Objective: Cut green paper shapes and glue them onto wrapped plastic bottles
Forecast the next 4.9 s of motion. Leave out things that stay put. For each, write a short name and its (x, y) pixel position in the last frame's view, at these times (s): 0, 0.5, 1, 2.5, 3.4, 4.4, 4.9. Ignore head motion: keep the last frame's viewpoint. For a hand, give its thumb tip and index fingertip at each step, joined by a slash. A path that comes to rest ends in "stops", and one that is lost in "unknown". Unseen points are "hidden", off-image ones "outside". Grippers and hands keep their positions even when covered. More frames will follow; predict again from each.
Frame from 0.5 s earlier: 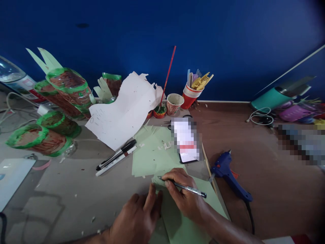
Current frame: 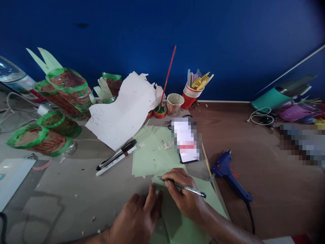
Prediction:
right hand: (168, 180)/(162, 182) (168, 180)/(162, 181) (168, 181)/(163, 184) (170, 182)/(166, 188) (168, 180)/(163, 181) (169, 180)/(163, 184) (170, 181)/(165, 186)

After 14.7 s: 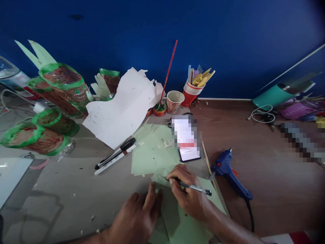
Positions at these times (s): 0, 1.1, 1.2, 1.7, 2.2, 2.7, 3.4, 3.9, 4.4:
black and clear ballpoint pen: (188, 186) (192, 184) (188, 183) (188, 188) (171, 178) (190, 175) (201, 139) (186, 147) (187, 146)
light green paper sheet: (182, 218) (182, 218) (182, 218) (182, 218) (182, 218) (178, 223) (171, 204) (165, 188) (158, 176)
left hand: (149, 210)/(159, 194) (150, 209)/(160, 194) (149, 208)/(160, 193) (149, 204)/(160, 189) (149, 197)/(157, 183) (151, 193)/(153, 168) (154, 183)/(151, 181) (145, 172)/(145, 164) (130, 162)/(128, 151)
right hand: (172, 179)/(169, 184) (175, 177)/(169, 173) (176, 176)/(170, 164) (174, 175)/(169, 160) (169, 181)/(160, 167) (179, 175)/(170, 162) (188, 135)/(186, 119) (186, 147)/(177, 134) (189, 147)/(177, 135)

